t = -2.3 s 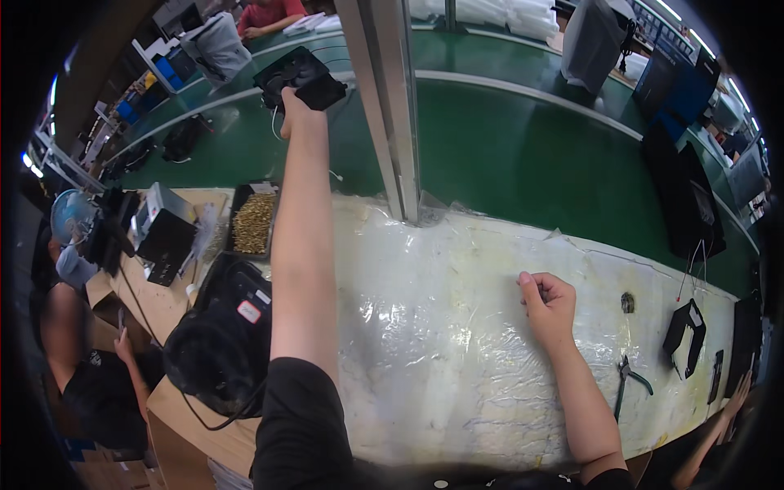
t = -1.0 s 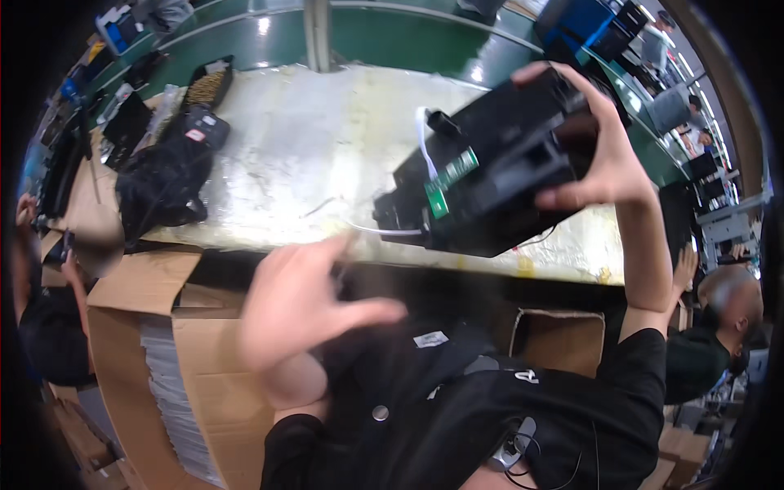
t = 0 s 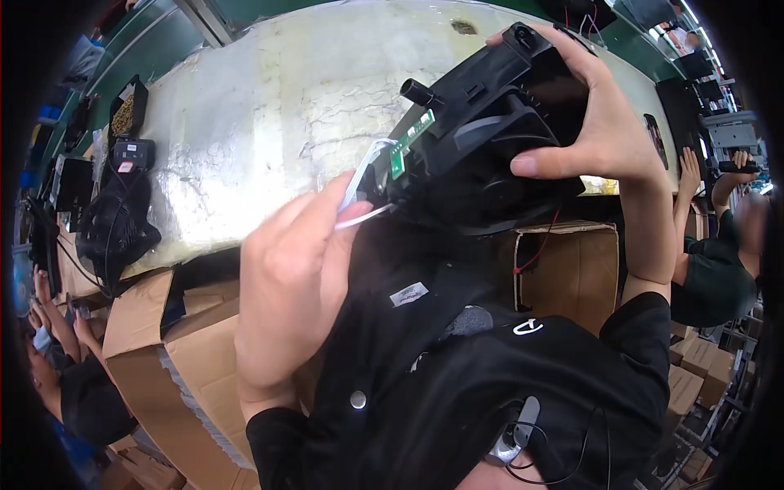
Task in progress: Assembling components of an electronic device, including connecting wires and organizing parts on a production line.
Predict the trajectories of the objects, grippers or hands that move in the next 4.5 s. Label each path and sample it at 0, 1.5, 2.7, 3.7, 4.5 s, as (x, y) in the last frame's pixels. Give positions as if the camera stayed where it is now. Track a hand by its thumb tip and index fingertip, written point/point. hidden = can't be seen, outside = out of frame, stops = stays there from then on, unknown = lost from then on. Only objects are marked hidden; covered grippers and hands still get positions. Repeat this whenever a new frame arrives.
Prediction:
black fan and heatsink module: (484, 135) (385, 119) stops
white cable tie: hidden hidden (320, 91) (325, 122) (319, 135)
left hand: (354, 218)/(355, 184) (320, 119)/(316, 119) (319, 132)/(326, 126) (314, 142)/(323, 135) (325, 174)/(313, 142)
right hand: (524, 163)/(498, 33) (564, 57)/(569, 65) (322, 99)/(322, 92) (332, 111)/(320, 101) (345, 122)/(339, 119)

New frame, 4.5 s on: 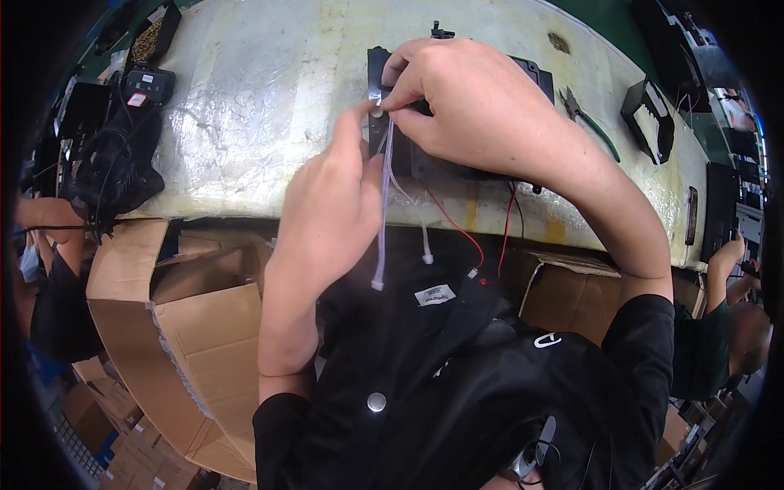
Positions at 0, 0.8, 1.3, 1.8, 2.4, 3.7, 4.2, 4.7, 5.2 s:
white cable tie: (380, 113) (392, 112) (393, 115) (393, 117) (392, 117) (400, 114) (368, 119) (382, 124) (384, 123)
left hand: (376, 161)/(370, 118) (387, 129)/(392, 120) (380, 131)/(369, 85) (383, 133)/(377, 89) (382, 131)/(378, 92) (393, 131)/(394, 111) (371, 135)/(372, 118) (376, 135)/(378, 114) (371, 129)/(369, 117)
right hand: (416, 109)/(407, 101) (410, 108)/(387, 73) (413, 109)/(390, 69) (413, 111)/(392, 76) (414, 112)/(393, 79) (409, 130)/(412, 44) (396, 134)/(394, 120) (575, 145)/(602, 116) (593, 175)/(564, 120)

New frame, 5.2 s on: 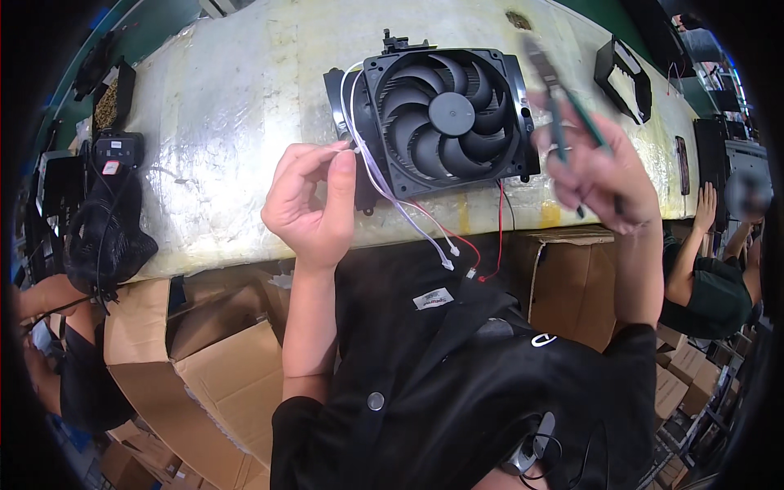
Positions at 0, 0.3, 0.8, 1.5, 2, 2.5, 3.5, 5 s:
green-handled cutting pliers: (560, 100) (422, 138) (409, 150) (567, 79) (535, 81) (535, 81) (535, 81) hidden
glossy black plastic housing: hidden hidden hidden hidden (541, 288) (481, 286) (509, 287) (585, 376)
left hand: (344, 157)/(339, 145) (340, 155)/(339, 145) (347, 156)/(345, 147) (254, 277)/(255, 274) (271, 262)/(270, 259) (256, 258)/(259, 248) (299, 279)/(292, 279) (330, 444)/(404, 344)
right hand: (577, 158)/(537, 104) (519, 152)/(434, 100) (496, 155)/(423, 114) (555, 90)/(562, 74) (583, 246)/(580, 243) (469, 296)/(466, 294) (520, 309)/(518, 309) (671, 325)/(696, 290)

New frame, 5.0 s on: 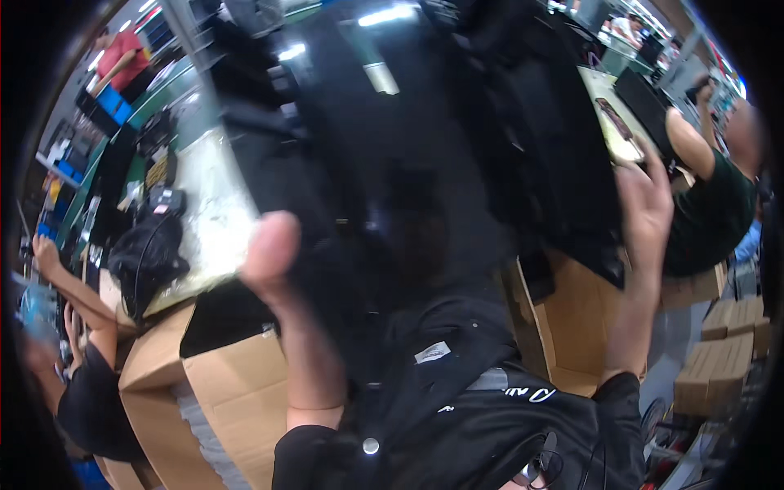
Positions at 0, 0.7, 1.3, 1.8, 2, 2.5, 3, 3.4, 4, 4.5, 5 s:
black fan and heatsink module: hidden (413, 150) (533, 163) (435, 166) (401, 154) (396, 140) (391, 136) (397, 137) (419, 141) (413, 160) (413, 165)
glossy black plastic housing: (410, 147) (206, 118) (339, 155) (324, 157) (321, 156) (313, 151) (306, 163) (318, 156) (328, 154) (328, 162) (327, 167)
left hand: (254, 219)/(296, 160) (161, 151)/(154, 140) (283, 156)/(287, 164) (291, 172)/(270, 185) (296, 174)/(275, 188) (289, 182)/(264, 186) (313, 143)/(361, 222) (383, 145)/(446, 146) (276, 170)/(252, 184) (275, 179)/(263, 176) (272, 178)/(262, 173)
right hand: (615, 180)/(619, 143) (465, 179)/(437, 120) (582, 186)/(543, 172) (508, 149)/(464, 172) (477, 130)/(429, 147) (443, 142)/(419, 150) (443, 138)/(417, 145) (435, 146)/(412, 156) (454, 151)/(434, 154) (455, 168)/(444, 164) (457, 167)/(443, 165)

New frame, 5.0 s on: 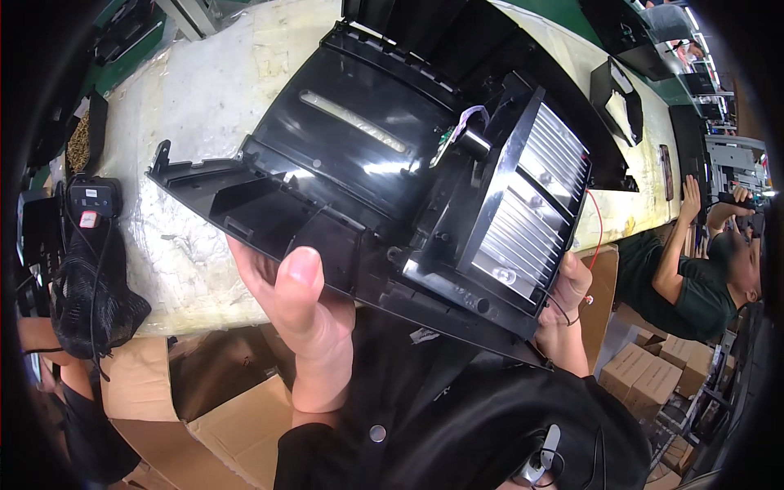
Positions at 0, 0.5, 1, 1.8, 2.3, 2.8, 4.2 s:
black fan and heatsink module: (508, 208) (511, 205) (498, 210) (402, 134) (415, 114) outside outside
glossy black plastic housing: (374, 159) (364, 168) (367, 171) (439, 185) (468, 168) outside outside
left hand: (305, 251)/(258, 175) (297, 256)/(266, 178) (283, 204)/(240, 165) (315, 174)/(284, 135) (410, 198)/(400, 139) outside (105, 51)/(96, 52)
right hand: (566, 256)/(531, 205) (561, 252)/(529, 198) (552, 257)/(515, 201) (535, 339)/(522, 305) (573, 89)/(531, 83) outside (263, 47)/(277, 60)

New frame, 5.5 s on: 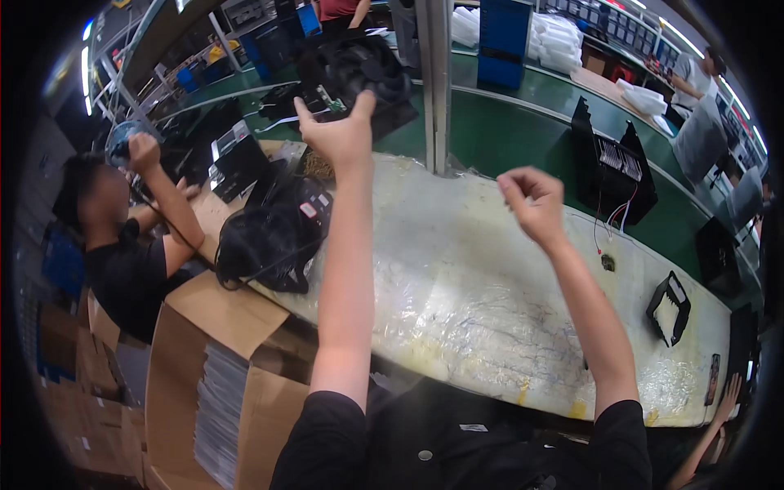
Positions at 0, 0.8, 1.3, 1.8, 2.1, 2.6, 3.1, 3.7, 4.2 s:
black fan and heatsink module: (355, 83) (599, 331) (605, 369) (532, 325) stops
white cable tie: hidden hidden hidden hidden hidden hidden hidden (662, 303) (506, 281)
left hand: (365, 95)/(300, 100) (504, 385)/(503, 331) (518, 398)/(526, 351) (480, 327)/(483, 308) (469, 319)/(472, 306) (470, 292)/(466, 306) (469, 292)/(474, 284) (475, 309)/(474, 297) (475, 306)/(475, 298)
right hand: (500, 180)/(500, 182) (643, 376)/(658, 236) (635, 370)/(649, 274) (559, 312)/(553, 301) (636, 293)/(638, 284) (667, 298)/(668, 304) (670, 293)/(669, 297) (679, 281)/(677, 261) (517, 248)/(510, 243)

